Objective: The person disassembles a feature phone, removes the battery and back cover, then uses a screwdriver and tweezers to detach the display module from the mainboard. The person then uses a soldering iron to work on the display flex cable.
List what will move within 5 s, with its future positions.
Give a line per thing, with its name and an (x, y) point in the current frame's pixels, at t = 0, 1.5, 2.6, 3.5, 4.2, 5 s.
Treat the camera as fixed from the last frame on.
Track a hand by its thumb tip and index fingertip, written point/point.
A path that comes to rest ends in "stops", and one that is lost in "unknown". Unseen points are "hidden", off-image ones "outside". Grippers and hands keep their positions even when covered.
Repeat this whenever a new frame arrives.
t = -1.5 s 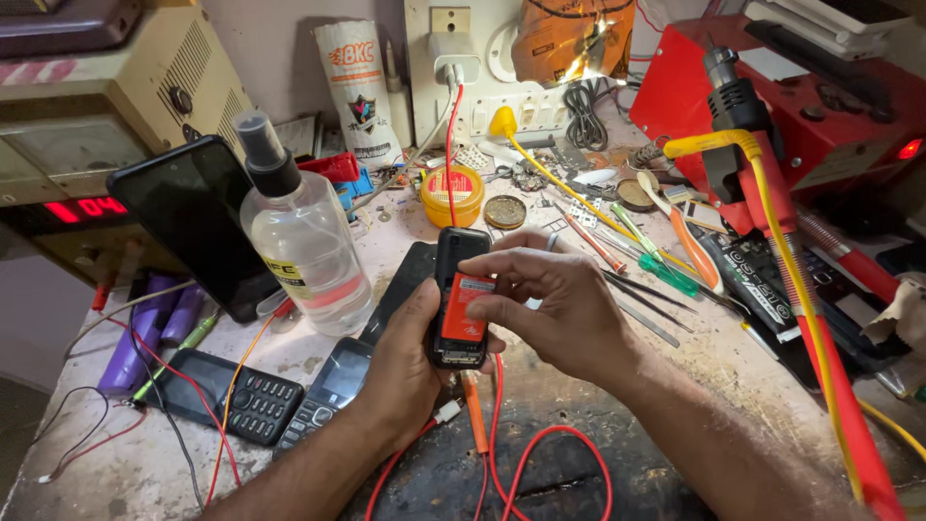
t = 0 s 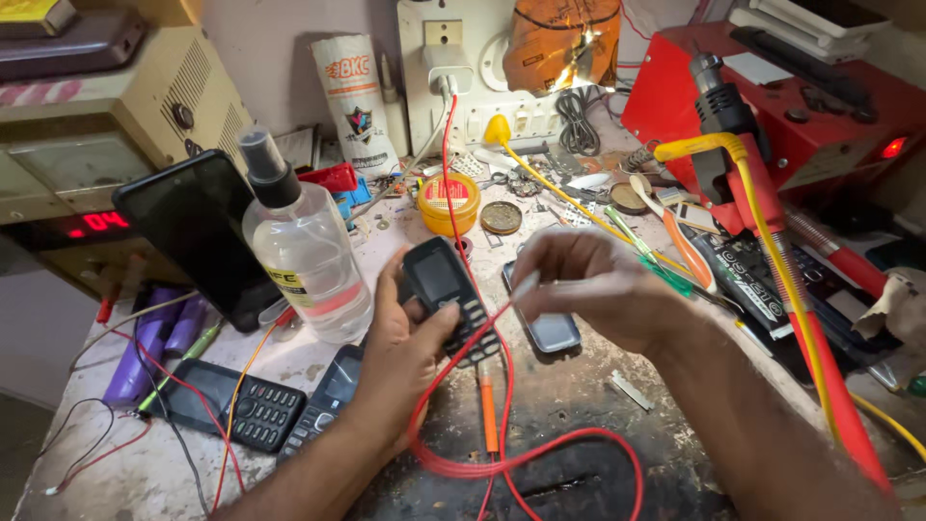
black feature phone with open back: (450, 301) (439, 279) (423, 264) (431, 261) stops
red USB charging cable: (499, 449) (523, 422) stops
left hand: (448, 315)/(414, 260) (434, 287)/(428, 253) (461, 306)/(424, 239) (469, 323)/(378, 218) stops
right hand: (521, 301)/(518, 282) (485, 342)/(489, 331) (476, 333)/(477, 327) stops

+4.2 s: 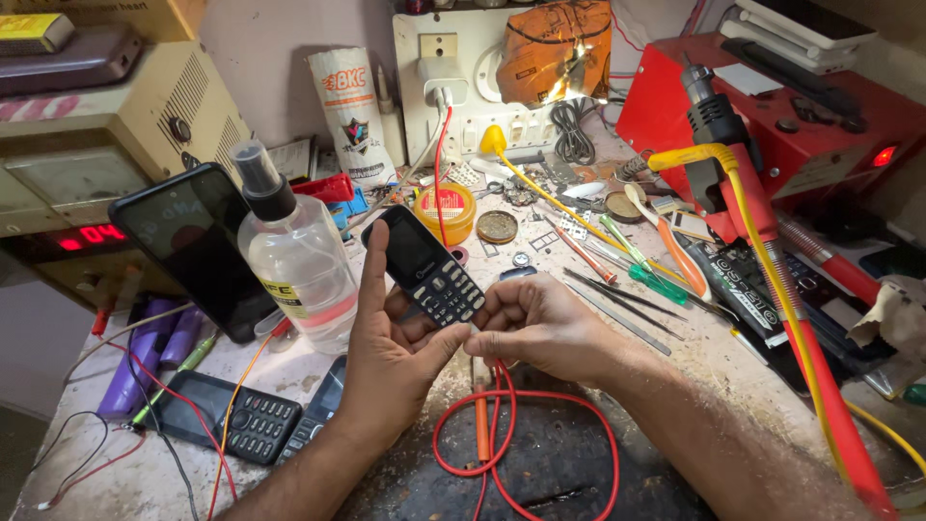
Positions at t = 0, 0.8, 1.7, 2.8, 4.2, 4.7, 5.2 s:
black feature phone with open back: (424, 269) (426, 270) (426, 267) (451, 290) (439, 275) (433, 295) (441, 288)
red phone battery: hidden hidden hidden hidden (457, 302) (523, 313) (549, 286)
red USB charging cable: (515, 424) (517, 426) (531, 440) (531, 410) (521, 412) (562, 390) (562, 390)
dark blue phone back cover: (519, 275) (519, 275) (519, 275) (519, 275) hidden (514, 313) (543, 295)
left hand: (464, 330)/(371, 226) (464, 330)/(371, 228) (463, 323)/(366, 232) (439, 319)/(456, 280) (423, 296)/(452, 277) (416, 297)/(442, 264) (417, 298)/(449, 268)
right hand: (472, 346)/(471, 336) (472, 345)/(473, 338) (470, 324)/(488, 315) (488, 285)/(472, 279) (469, 289)/(462, 281) (509, 297)/(516, 266) (552, 259)/(539, 223)

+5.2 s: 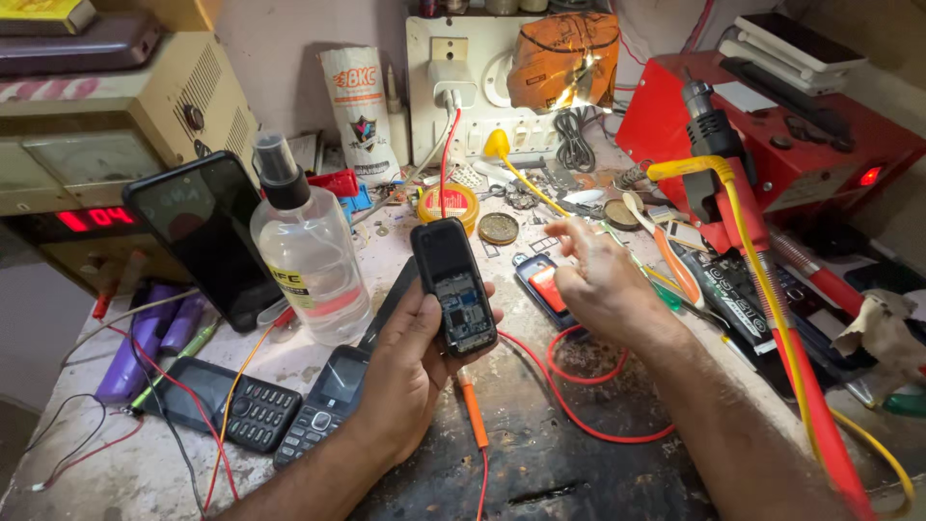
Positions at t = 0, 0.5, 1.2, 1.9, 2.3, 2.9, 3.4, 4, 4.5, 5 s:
black feature phone with open back: (453, 287) (432, 275) (445, 288) (451, 292) (480, 312) (532, 371) (527, 376) (531, 364) (527, 371) (522, 373)
red USB charging cable: (567, 388) (551, 453) (477, 458) (448, 478) stops
slim green precision screwdriver: (622, 245) (622, 245) (622, 245) (622, 245) (622, 245) (632, 252) (585, 220) (558, 256) (507, 294) (490, 302)
left hand: (428, 296)/(460, 267) (405, 289)/(440, 255) (424, 296)/(448, 267) (433, 296)/(464, 289) (478, 336)/(471, 295) (513, 406)/(499, 312) (498, 420)/(471, 294) (498, 401)/(467, 269) (502, 409)/(446, 270) (500, 412)/(440, 275)
right hand: (560, 263)/(548, 227) (480, 393)/(464, 387) (505, 434)/(503, 446) (498, 359)/(493, 349) (485, 384)/(488, 291) (639, 235)/(642, 223) (570, 235)/(592, 160) (552, 272)/(595, 199) (507, 315)/(526, 253) (490, 320)/(503, 258)

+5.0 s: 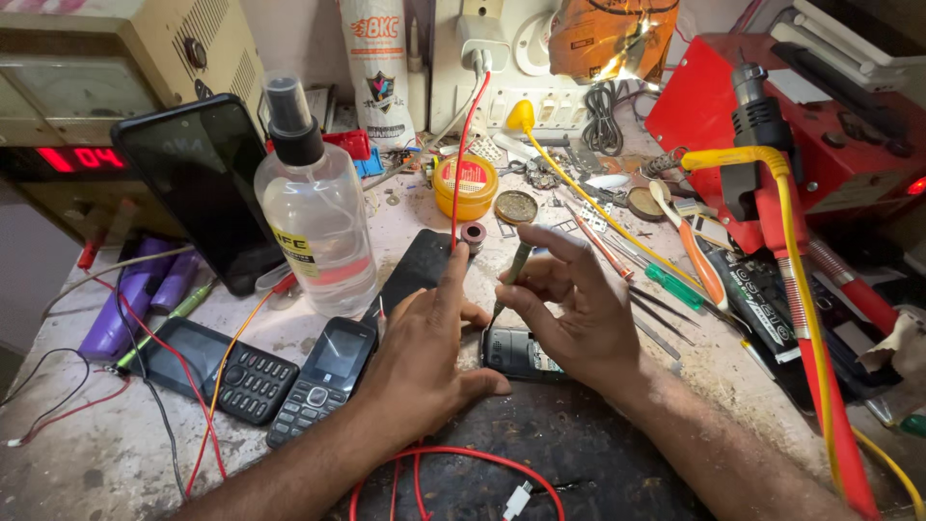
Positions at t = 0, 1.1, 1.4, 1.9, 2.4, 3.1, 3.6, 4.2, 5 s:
slim green precision screwdriver: (511, 278) (502, 288) (501, 287) (505, 288) (497, 291) (500, 282) (542, 250) (648, 198) (656, 200)
left hand: (507, 394)/(456, 244) (497, 392)/(443, 244) (499, 389)/(445, 240) (495, 391)/(443, 236) (497, 387)/(444, 241) (500, 387)/(453, 241) (487, 340)/(479, 258) (494, 340)/(501, 281) (479, 335)/(484, 324)
right hand: (506, 298)/(528, 232) (492, 314)/(518, 246) (496, 308)/(512, 245) (492, 310)/(523, 243) (501, 306)/(518, 241) (501, 306)/(523, 232) (528, 271)/(571, 196) (628, 214)/(698, 146) (626, 216)/(694, 146)

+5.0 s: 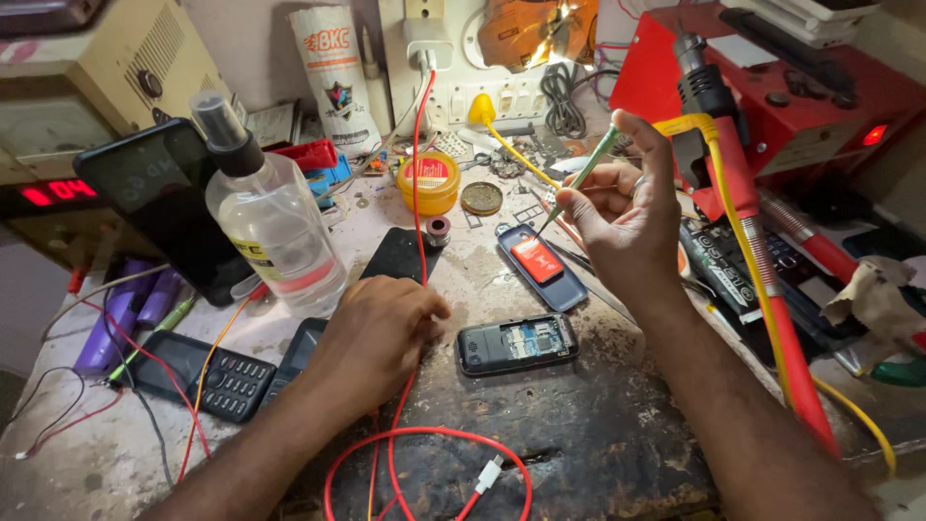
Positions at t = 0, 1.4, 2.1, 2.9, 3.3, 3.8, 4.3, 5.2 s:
black feature phone with open back: (515, 344) (515, 344) (517, 344) (501, 337) (503, 330) (494, 335) (498, 328) (528, 335)
slim green precision screwdriver: (582, 177) (613, 159) (480, 259) (456, 298) (457, 300) (460, 294) (466, 290) (542, 223)
left hand: (437, 326)/(441, 315) (547, 283)/(562, 277) (469, 373)/(444, 262) (462, 362)/(444, 258) (461, 363)/(434, 257) (456, 360)/(456, 268) (460, 360)/(452, 327) (462, 345)/(458, 336)
right hand: (566, 196)/(620, 121) (595, 182)/(651, 110) (475, 287)/(495, 202) (457, 326)/(457, 266) (465, 318)/(463, 264) (464, 310)/(469, 253) (469, 318)/(478, 248) (530, 242)/(577, 161)

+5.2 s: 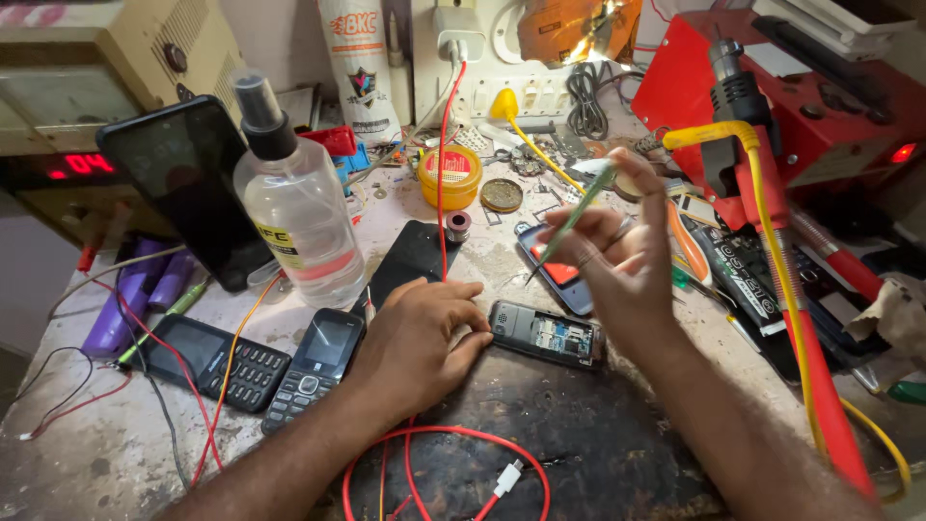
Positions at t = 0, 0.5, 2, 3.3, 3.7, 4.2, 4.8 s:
black feature phone with open back: (544, 334) (544, 334) (501, 327) (499, 333) stops
slim green precision screwdriver: (572, 220) (632, 180) (528, 268) (513, 285) (527, 272) (519, 289) (510, 301)
left hand: (484, 341)/(479, 331) (543, 289)/(538, 283) (488, 362)/(494, 292) (491, 369)/(494, 298) (488, 368)/(495, 303) (488, 367)/(487, 306) (489, 368)/(488, 309)
right hand: (558, 238)/(612, 158) (612, 196)/(681, 124) (513, 289)/(552, 230) (514, 297)/(531, 251) (527, 288)/(554, 231) (514, 320)/(527, 250) (511, 317)/(518, 257)

